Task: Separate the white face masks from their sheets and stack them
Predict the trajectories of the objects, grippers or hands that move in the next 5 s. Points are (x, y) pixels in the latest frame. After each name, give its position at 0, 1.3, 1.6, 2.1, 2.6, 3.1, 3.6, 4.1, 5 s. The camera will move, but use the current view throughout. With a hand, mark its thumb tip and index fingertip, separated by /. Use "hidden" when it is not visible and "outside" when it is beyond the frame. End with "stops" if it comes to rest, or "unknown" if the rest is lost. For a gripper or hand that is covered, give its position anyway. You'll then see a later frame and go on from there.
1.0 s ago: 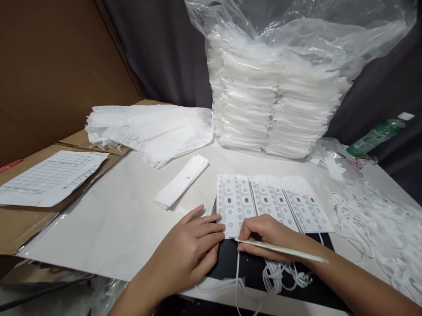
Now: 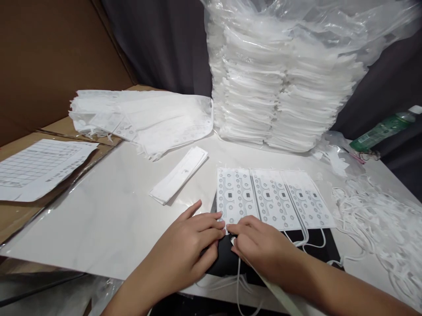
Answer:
long thin white craft knife: (270, 284) (308, 247) (296, 293) (333, 243) (330, 244) (333, 255) (355, 267) (335, 257) (311, 285)
left hand: (216, 238)/(230, 238) (228, 247)/(242, 227) (228, 244)/(240, 228) (255, 251)/(262, 222) (255, 253)/(262, 221) (260, 256)/(261, 221) (246, 243)/(253, 220) (257, 246)/(262, 230) (255, 242)/(264, 230)
right hand: (240, 243)/(236, 251) (262, 234)/(266, 241) (267, 239)/(258, 247) (283, 230)/(289, 236) (283, 230)/(289, 235) (282, 232)/(284, 237) (300, 222)/(292, 221) (283, 237)/(284, 239) (275, 241)/(265, 241)

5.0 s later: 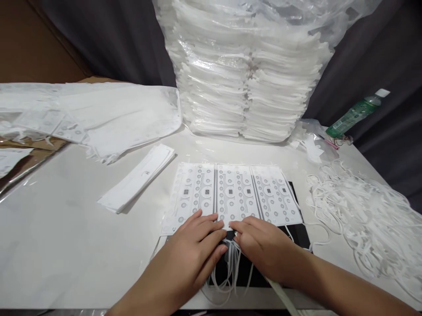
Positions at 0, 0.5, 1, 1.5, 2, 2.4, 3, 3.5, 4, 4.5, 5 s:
long thin white craft knife: (276, 286) (299, 272) (287, 269) (275, 297) (274, 295) (279, 270) (288, 274) (281, 295) (292, 268) (291, 272) (286, 280)
right hand: (243, 244)/(233, 244) (247, 239)/(247, 244) (240, 241)/(241, 245) (240, 243)/(240, 250) (243, 237)/(242, 246) (245, 231)/(240, 234) (241, 243)/(241, 244) (241, 243)/(239, 248) (243, 237)/(243, 238) (242, 244)/(243, 246) (241, 246)/(242, 248)

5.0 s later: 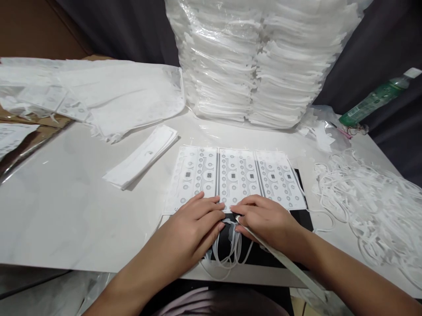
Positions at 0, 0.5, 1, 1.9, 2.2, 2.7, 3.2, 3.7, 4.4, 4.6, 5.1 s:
long thin white craft knife: (284, 259) (291, 237) (321, 240) (302, 211) (301, 212) (306, 259) (304, 240) (302, 241) (299, 253) (296, 261) (299, 250)
bunch of white elastic ear loops: (234, 244) (234, 244) (249, 224) (256, 236) stops
left hand: (220, 225)/(230, 216) (218, 229)/(228, 222) (216, 237)/(232, 222) (246, 226)/(253, 212) (247, 228)/(252, 212) (239, 228)/(246, 211) (229, 227)/(239, 215) stops
right hand: (240, 226)/(241, 229) (259, 196)/(255, 198) (263, 233)/(267, 232) (264, 211)/(264, 214) (263, 212)/(264, 216) (276, 214)/(267, 214) (255, 223)/(254, 225) (252, 223)/(251, 227) (250, 221)/(248, 227) (250, 222)/(250, 229) (252, 224)/(251, 230)

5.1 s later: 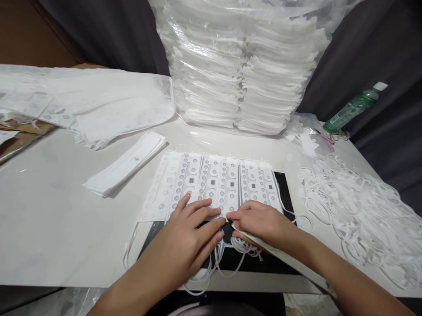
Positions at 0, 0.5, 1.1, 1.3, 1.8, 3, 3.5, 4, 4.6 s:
long thin white craft knife: (282, 255) (277, 260) (300, 226) (302, 226) (291, 253) (291, 258) stops
left hand: (217, 232)/(228, 221) (217, 233)/(227, 224) (223, 216)/(224, 219) (226, 211)/(227, 218) (225, 212)/(230, 213) (223, 208)/(227, 213) (230, 213)/(230, 218) (221, 211)/(221, 220) (226, 212)/(225, 218)
right hand: (237, 230)/(237, 237) (244, 219)/(240, 221) (256, 203)/(260, 210) (258, 202)/(261, 207) (252, 213)/(244, 205) (250, 216)/(238, 206) (250, 215)/(240, 212) (250, 214)/(241, 212) (250, 215)/(242, 215)

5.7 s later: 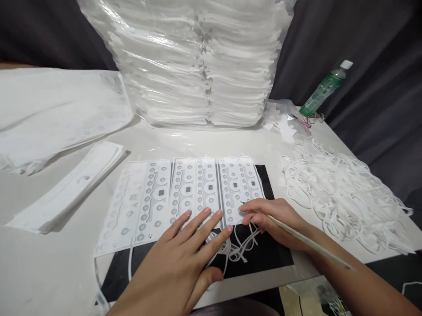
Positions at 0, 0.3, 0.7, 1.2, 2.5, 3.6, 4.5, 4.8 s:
long thin white craft knife: (297, 234) (286, 261) (310, 250) (297, 261) (294, 234) (290, 230) (300, 281) (330, 269)
left hand: (219, 267)/(233, 232) (223, 262)/(236, 231) (217, 258)/(236, 231) (218, 260)/(238, 235) (228, 277)/(235, 226) (227, 271)/(237, 226) (227, 273)/(237, 229) (227, 284)/(230, 258)
right hand: (250, 219)/(240, 215) (236, 246)/(245, 246) (256, 219)/(278, 224) (242, 245)/(266, 238) (246, 236)/(248, 227) (242, 227)/(248, 230) (256, 253)/(254, 237) (275, 245)/(266, 232)

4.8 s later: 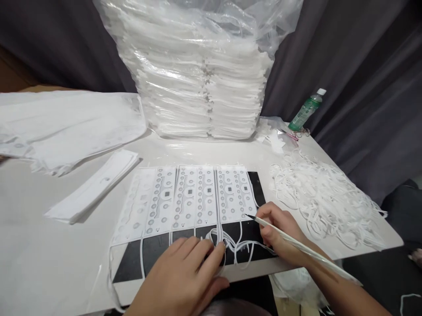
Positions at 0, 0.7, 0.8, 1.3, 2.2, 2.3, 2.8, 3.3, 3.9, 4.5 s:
long thin white craft knife: (302, 248) (281, 232) (278, 228) (277, 230) (271, 272) (271, 271) (283, 252) (279, 259) (273, 263) (300, 237)
bunch of white elastic ear loops: (226, 244) (226, 254) (228, 253) (236, 262) stops
left hand: (222, 266)/(225, 247) (223, 253)/(222, 237) (223, 245)/(220, 240) (224, 258)/(232, 223) (229, 262)/(232, 225) (230, 262)/(232, 225) (229, 262)/(232, 225) (229, 262)/(233, 225) (228, 260)/(232, 225) (225, 254)/(236, 223)
right hand: (260, 230)/(256, 225) (241, 234)/(246, 232) (241, 231)/(246, 231) (240, 231)/(244, 229) (238, 233)/(236, 237) (238, 231)/(235, 235) (239, 238)/(241, 233) (238, 237)/(242, 239) (243, 224)/(240, 227) (259, 222)/(261, 226)

